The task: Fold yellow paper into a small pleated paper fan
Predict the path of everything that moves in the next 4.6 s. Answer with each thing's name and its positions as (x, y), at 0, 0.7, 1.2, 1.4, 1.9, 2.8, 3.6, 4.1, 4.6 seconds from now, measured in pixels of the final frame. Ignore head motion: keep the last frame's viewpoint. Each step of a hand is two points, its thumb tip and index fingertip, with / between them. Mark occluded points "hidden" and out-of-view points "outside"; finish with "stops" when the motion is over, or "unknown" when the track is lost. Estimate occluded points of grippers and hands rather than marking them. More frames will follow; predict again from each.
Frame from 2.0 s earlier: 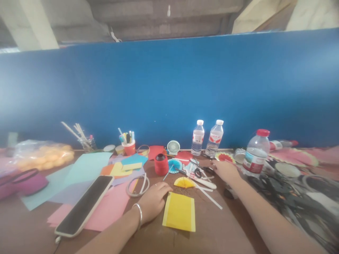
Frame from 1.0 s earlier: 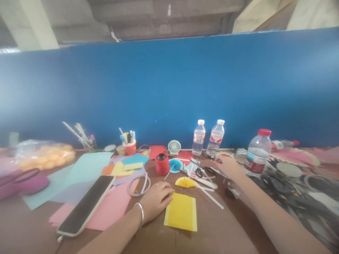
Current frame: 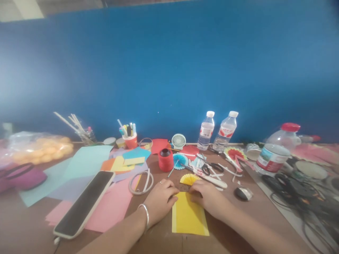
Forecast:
left hand: (177, 197)/(181, 193) (178, 194)/(180, 193) (178, 194)/(179, 195) (178, 193)/(178, 196) (177, 192)/(176, 197) (179, 198)/(176, 200) (179, 200)/(179, 202) (180, 200)/(181, 201) (180, 199)/(180, 204)

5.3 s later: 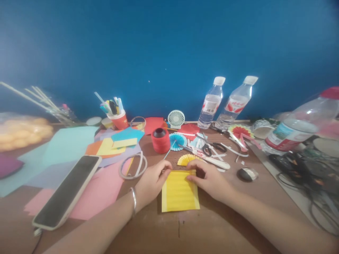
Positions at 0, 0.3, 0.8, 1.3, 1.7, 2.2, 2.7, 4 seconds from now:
yellow paper sheet with taped edges: (180, 190) (180, 186) (180, 182) (181, 183) (177, 185) (179, 193) stops
left hand: (169, 171)/(172, 173) (170, 170)/(171, 170) (169, 171)/(170, 167) (169, 169)/(168, 170) (167, 170)/(168, 171) (165, 176)/(166, 180) (164, 178)/(167, 183) (168, 180)/(169, 180)
right hand: (190, 175)/(187, 171) (190, 171)/(187, 167) (189, 169)/(186, 165) (191, 168)/(189, 169) (190, 170)/(187, 172) (190, 176)/(187, 179) (194, 176)/(188, 180) (192, 180)/(183, 181)

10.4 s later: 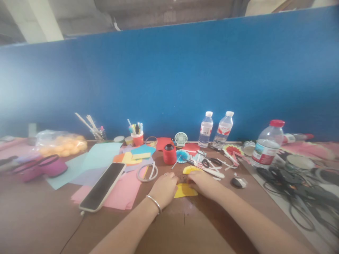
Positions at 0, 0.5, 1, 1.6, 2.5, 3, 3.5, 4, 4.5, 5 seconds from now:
yellow paper sheet with taped edges: (185, 190) (183, 189) (183, 187) (183, 183) (182, 186) stops
left hand: (176, 186)/(178, 186) (175, 185)/(178, 183) (174, 184)/(177, 182) (173, 180)/(175, 177) (171, 179)/(172, 183) (174, 182)/(173, 184) (174, 185)/(174, 183) (174, 183)/(174, 184) (176, 184)/(176, 185) (177, 186)/(178, 188)
right hand: (191, 185)/(189, 186) (190, 181)/(189, 184) (190, 179)/(189, 182) (192, 177)/(190, 180) (190, 180)/(187, 184) (189, 182)/(189, 187) (190, 183)/(188, 185) (188, 183)/(188, 186) (186, 184)/(186, 186) (187, 186)/(186, 188)

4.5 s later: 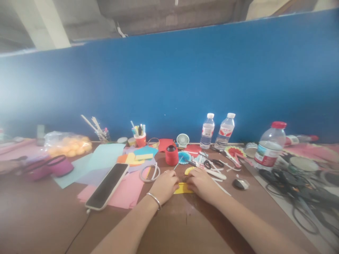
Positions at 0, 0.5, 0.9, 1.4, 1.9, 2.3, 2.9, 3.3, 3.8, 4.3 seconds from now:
yellow paper sheet with taped edges: (183, 188) (185, 189) (184, 189) (184, 191) (183, 189) (182, 184) (182, 182) (182, 182) (183, 185) (182, 180)
left hand: (178, 184)/(178, 185) (179, 187)/(180, 188) (178, 186)/(179, 188) (179, 186)/(180, 188) (178, 182)/(180, 185) (178, 178)/(179, 178) (179, 180)/(179, 177) (178, 180)/(179, 178) (177, 178)/(178, 178) (173, 174)/(172, 172)
right hand: (188, 184)/(188, 186) (189, 186)/(188, 188) (190, 186)/(190, 188) (189, 183)/(189, 189) (189, 182)/(188, 185) (187, 181)/(184, 177) (188, 179)/(184, 177) (187, 179)/(184, 178) (187, 179)/(186, 179) (191, 174)/(192, 171)

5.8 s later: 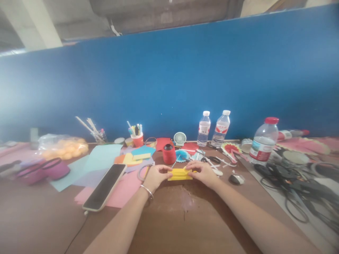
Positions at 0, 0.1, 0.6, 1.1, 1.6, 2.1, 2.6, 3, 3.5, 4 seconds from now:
yellow paper sheet with taped edges: (180, 174) (180, 174) (181, 174) (180, 174) (181, 173) (181, 182) stops
left hand: (173, 174)/(172, 171) (172, 174)/(172, 171) (173, 173)/(172, 171) (172, 172)/(172, 172) (171, 172)/(171, 169) (172, 178)/(174, 180) (175, 182)/(175, 185) (174, 181)/(175, 183) (175, 181)/(176, 184) (175, 181)/(177, 181)
right hand: (190, 173)/(186, 171) (190, 173)/(187, 171) (190, 172)/(188, 171) (190, 171)/(190, 172) (191, 169)/(193, 162) (193, 177)/(185, 178) (187, 179)/(188, 183) (187, 181)/(187, 182) stops

